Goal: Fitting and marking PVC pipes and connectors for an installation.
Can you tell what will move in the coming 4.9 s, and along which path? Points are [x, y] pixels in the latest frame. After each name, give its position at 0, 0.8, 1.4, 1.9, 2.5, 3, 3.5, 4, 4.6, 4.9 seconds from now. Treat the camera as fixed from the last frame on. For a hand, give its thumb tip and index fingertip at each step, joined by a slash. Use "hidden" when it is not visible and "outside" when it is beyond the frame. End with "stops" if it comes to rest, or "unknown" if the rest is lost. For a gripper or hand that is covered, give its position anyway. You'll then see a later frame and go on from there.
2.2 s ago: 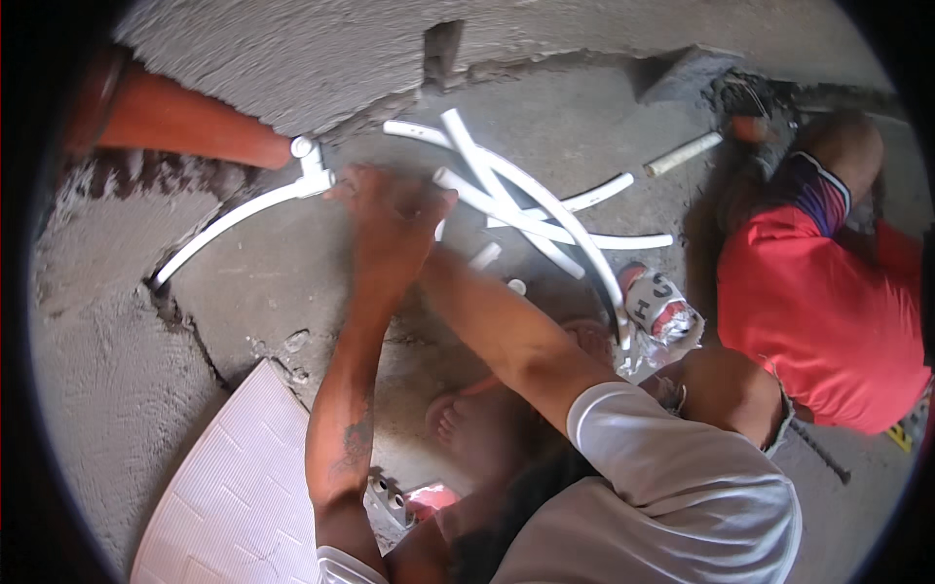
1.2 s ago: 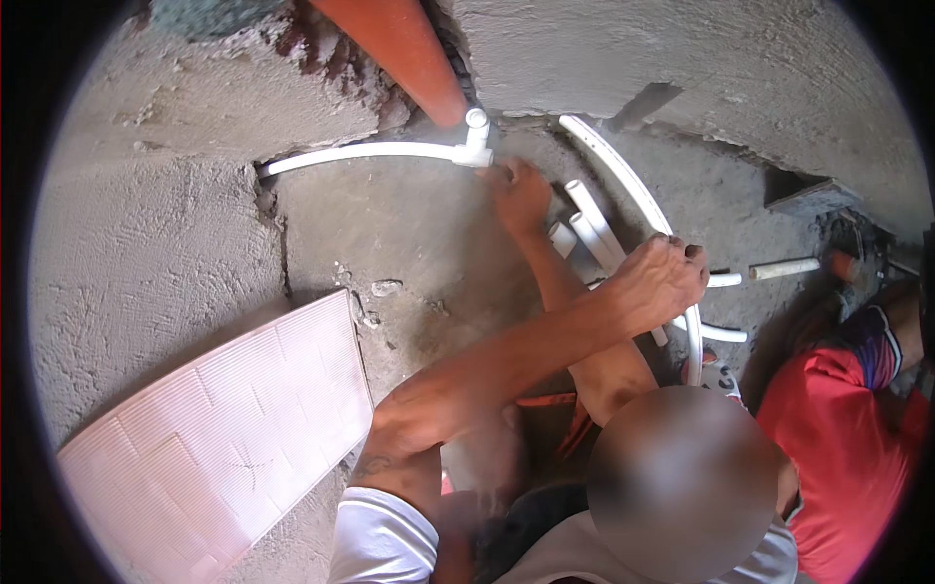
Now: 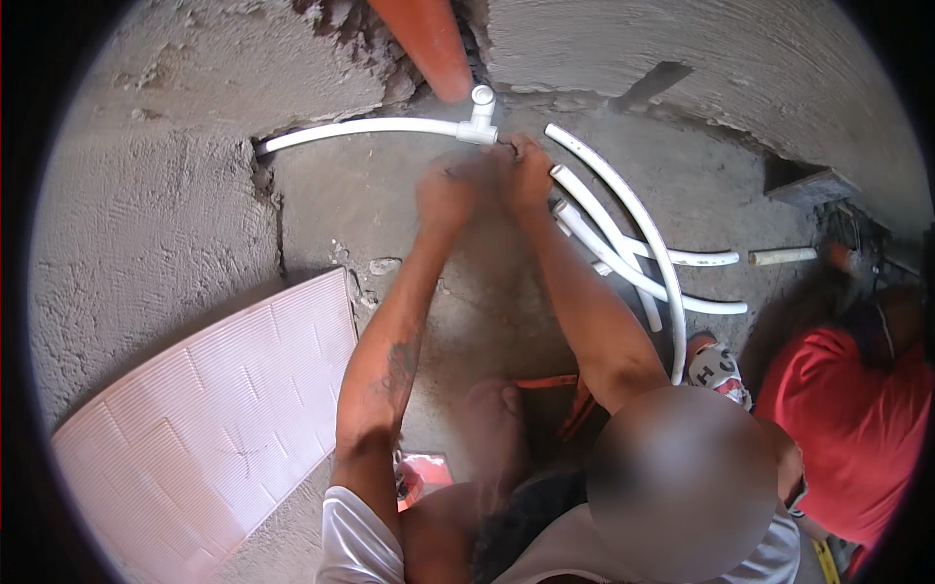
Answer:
long white PVC pipe: [646, 226] [646, 226] [646, 226] [646, 226] [646, 226] [646, 226] [646, 226] [609, 250] [673, 226] [632, 276]
medium white PVC pipe: [636, 277] [636, 277] [636, 277] [636, 277] [636, 277] [636, 277] [636, 277] [609, 293] [651, 291] [628, 346]
shorter white PVC pipe with printed stripe: [615, 238] [615, 238] [615, 238] [615, 238] [615, 238] [615, 238] [615, 238] [573, 252] [636, 256] [601, 325]
left hand: [481, 157]/[478, 165] [483, 138]/[462, 160] [489, 122]/[481, 153] [480, 122]/[469, 155] [471, 125]/[477, 151] [478, 121]/[481, 146] [480, 120]/[470, 143] [399, 142]/[386, 168] [468, 125]/[467, 148] [470, 121]/[472, 139]
right hand: [492, 147]/[497, 141] [489, 148]/[497, 141] [580, 245]/[568, 211] [633, 361]/[635, 343] [607, 389]/[611, 367] [613, 396]/[618, 371] [623, 366]/[633, 340] [589, 296]/[614, 246] [672, 312]/[675, 261] [656, 350]/[643, 311]

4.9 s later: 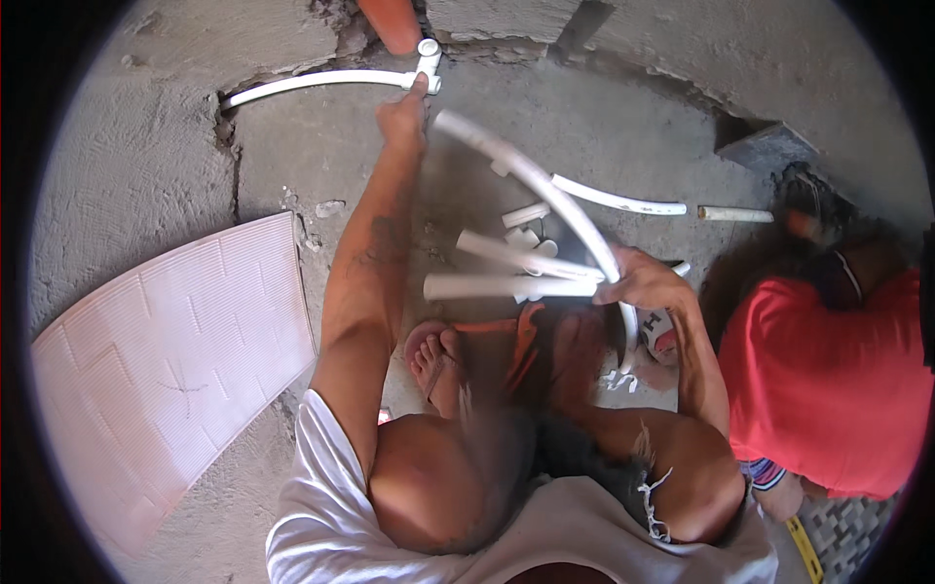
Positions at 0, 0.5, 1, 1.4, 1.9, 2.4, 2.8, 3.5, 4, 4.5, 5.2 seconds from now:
long white PVC pipe: [573, 216] [527, 245] [541, 252] stops
medium white PVC pipe: [570, 288] [557, 305] stops
shorter white PVC pipe with printed stripe: [541, 264] [518, 278] stops
left hand: [423, 75]/[424, 92] [430, 76]/[428, 95] [425, 83]/[425, 104] [423, 85]/[425, 111] [423, 79]/[424, 101] [426, 77]/[427, 96] [430, 80]/[427, 99] [424, 78]/[423, 95] stops
right hand: [601, 295]/[586, 256] [569, 306]/[580, 264] [560, 355]/[561, 333] [554, 382]/[549, 358] [554, 352]/[553, 335] [558, 375]/[554, 353] [555, 371]/[554, 347] [604, 258]/[604, 255] [553, 351]/[554, 333] [559, 350]/[558, 336] [558, 359]/[555, 340]

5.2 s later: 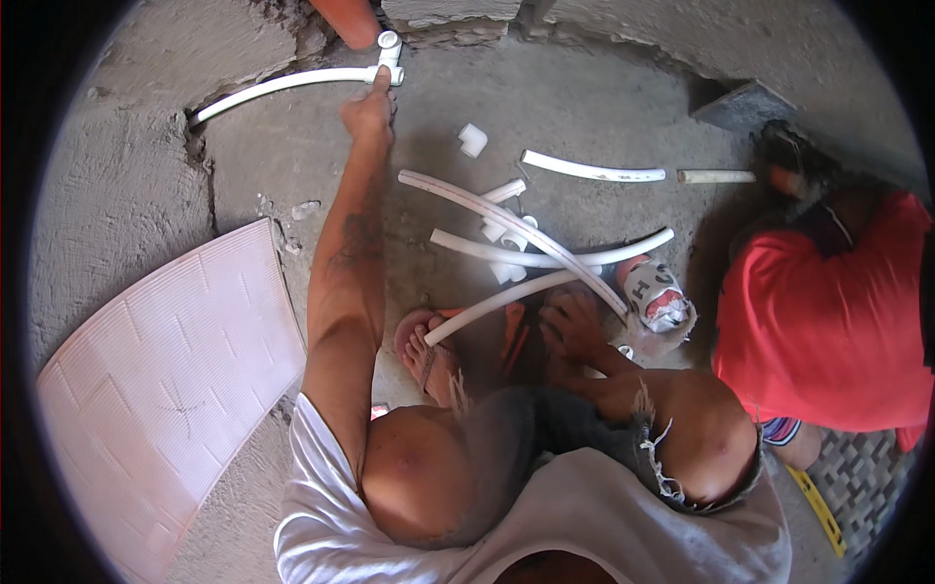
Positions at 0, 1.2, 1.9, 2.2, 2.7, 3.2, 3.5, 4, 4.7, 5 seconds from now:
short white PVC pipe with dark scuffs: [593, 172] [593, 172] [572, 130] [489, 81] [493, 87] [490, 79] [491, 72] [492, 75] [490, 86] [487, 85]
left hand: [386, 67]/[386, 85] [391, 67]/[391, 86] [387, 68]/[390, 89] [394, 74]/[395, 99] [400, 71]/[403, 94] [387, 75]/[394, 98] stops
right hand: [551, 338]/[546, 320] [593, 244]/[593, 231] [577, 140]/[577, 119] [495, 100]/[496, 80] [502, 102]/[495, 82] [496, 89]/[498, 78] [492, 82]/[495, 72] [495, 83]/[499, 69] [497, 94]/[501, 84] [497, 91]/[497, 83]

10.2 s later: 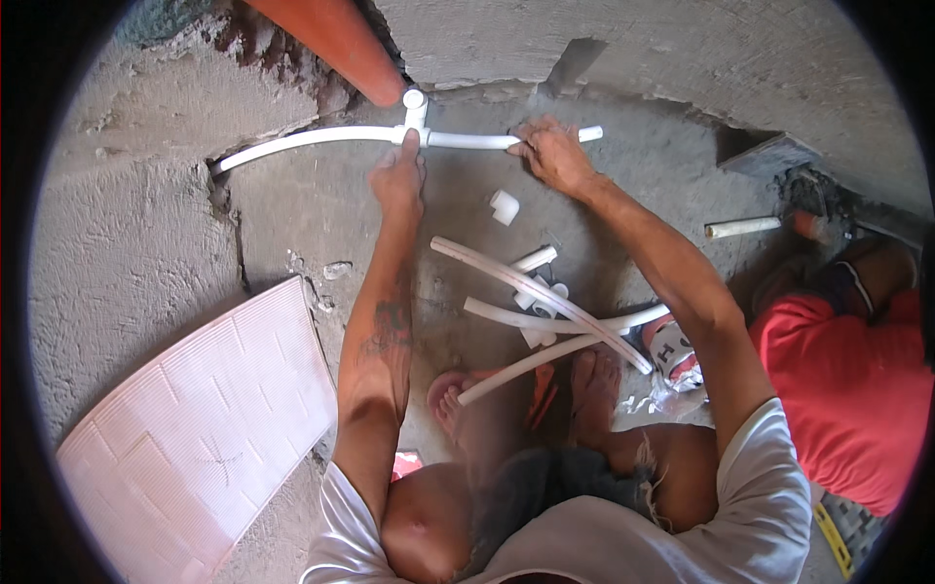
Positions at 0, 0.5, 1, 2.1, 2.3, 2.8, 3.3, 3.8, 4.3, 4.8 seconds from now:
left hand: [411, 130]/[417, 151] [415, 126]/[416, 143] [416, 133]/[415, 152] [427, 117]/[431, 140] [427, 119]/[431, 140] [436, 118]/[436, 141] [424, 123]/[422, 153] [412, 121]/[420, 147] [436, 117]/[426, 142] [432, 114]/[440, 134]
right hand: [515, 149]/[515, 135] [514, 144]/[514, 128] [513, 147]/[514, 132] [527, 152]/[533, 117] [573, 193]/[577, 146] outside [631, 536]/[602, 511] [645, 533]/[593, 487] [612, 461]/[591, 418] [461, 100]/[468, 109]

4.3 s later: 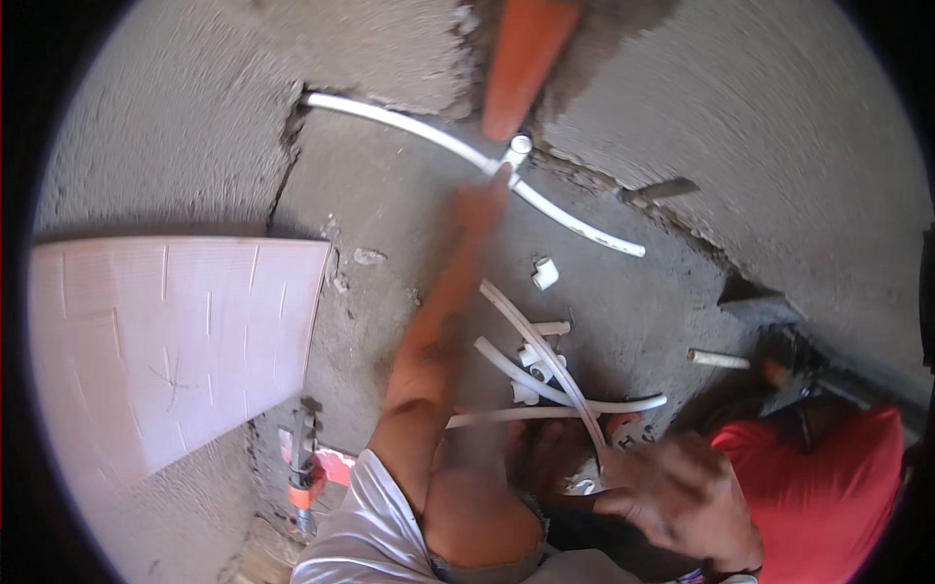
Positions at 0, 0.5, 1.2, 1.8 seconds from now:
short white PVC pipe with dark scuffs: [577, 225] [603, 224] [607, 229] [588, 228]
left hand: [534, 169]/[508, 183] [539, 166]/[532, 185] [537, 168]/[531, 192] [530, 167]/[524, 186]
right hand: [623, 497]/[626, 456] [568, 168]/[569, 178] [554, 159]/[558, 169] [548, 212]/[552, 217]

